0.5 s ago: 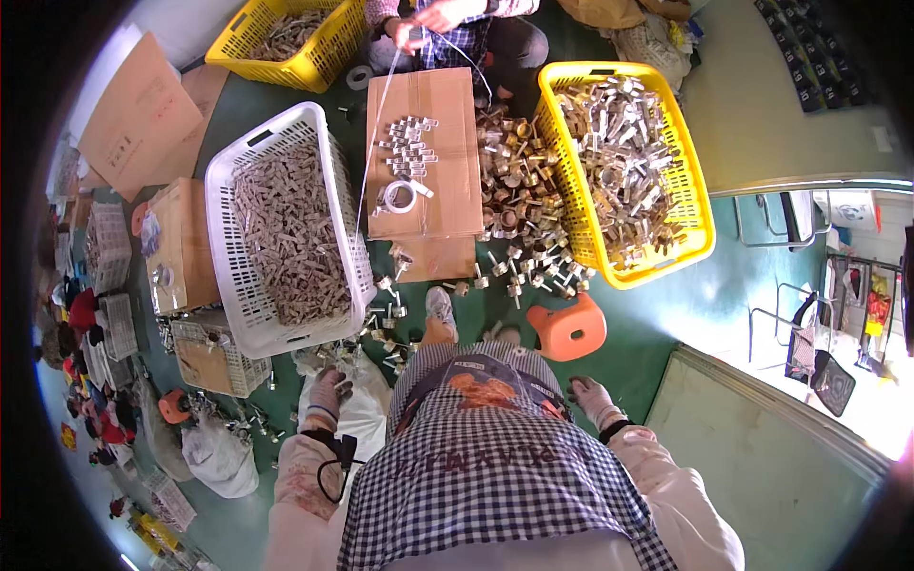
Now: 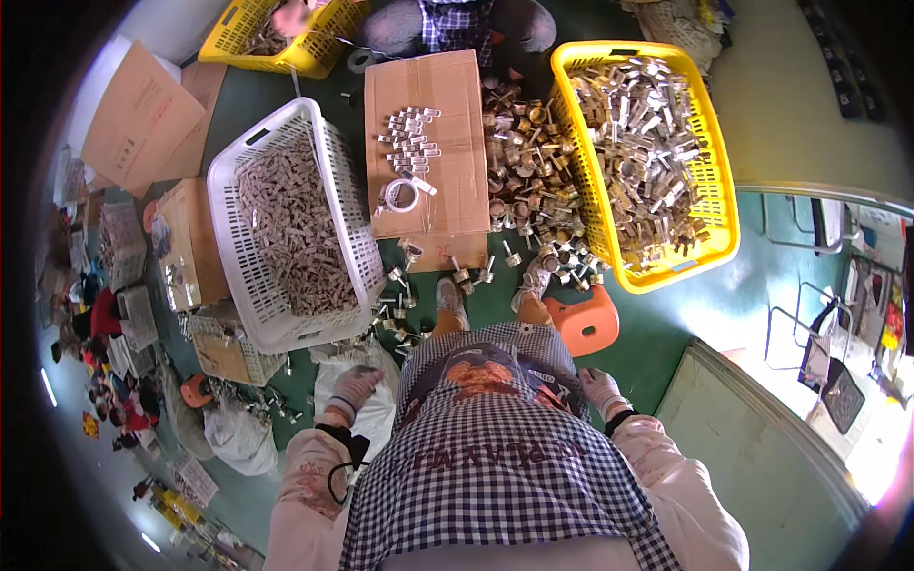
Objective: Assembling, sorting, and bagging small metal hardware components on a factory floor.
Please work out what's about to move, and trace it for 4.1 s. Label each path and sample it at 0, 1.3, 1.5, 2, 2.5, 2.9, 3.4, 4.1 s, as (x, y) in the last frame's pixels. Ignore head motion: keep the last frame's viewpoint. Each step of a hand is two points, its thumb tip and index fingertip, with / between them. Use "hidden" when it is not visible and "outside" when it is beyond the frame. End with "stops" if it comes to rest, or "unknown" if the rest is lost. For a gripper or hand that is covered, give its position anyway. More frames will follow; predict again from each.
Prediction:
silver metal cup with stem: hidden hidden hidden hidden hidden (478, 288) (510, 277) (522, 231)
left hand: (371, 369)/(369, 369) (399, 442)/(411, 438) (418, 335)/(418, 328) (478, 283)/(458, 289) (475, 307)/(462, 302) (483, 288)/(470, 280) (512, 288)/(498, 274) (517, 233)/(516, 219)
right hand: (574, 368)/(580, 368) (589, 418)/(590, 422) (604, 356)/(608, 356) (577, 344)/(573, 325) (553, 340)/(556, 327) (545, 301)/(550, 289) (538, 278)/(546, 268) (547, 223)/(541, 201)

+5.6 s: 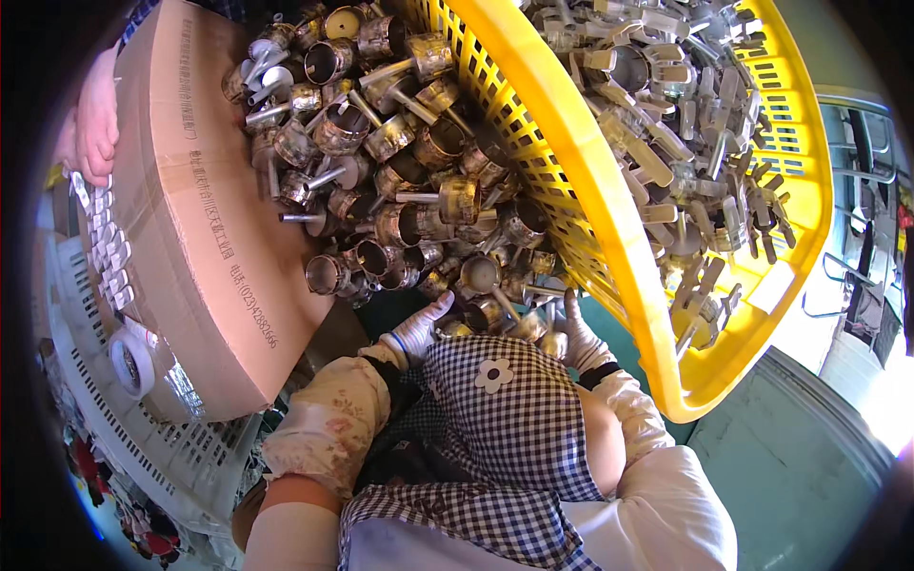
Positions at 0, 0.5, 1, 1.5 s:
bunch of stemmed metal cups: (500, 308) (488, 264) hidden hidden
left hand: (443, 289)/(462, 303) (472, 312)/(496, 294) (331, 339)/(288, 281) (452, 364)/(409, 332)
right hand: (563, 287)/(531, 293) (524, 284)/(501, 267) (521, 307)/(518, 286) (503, 315)/(532, 270)

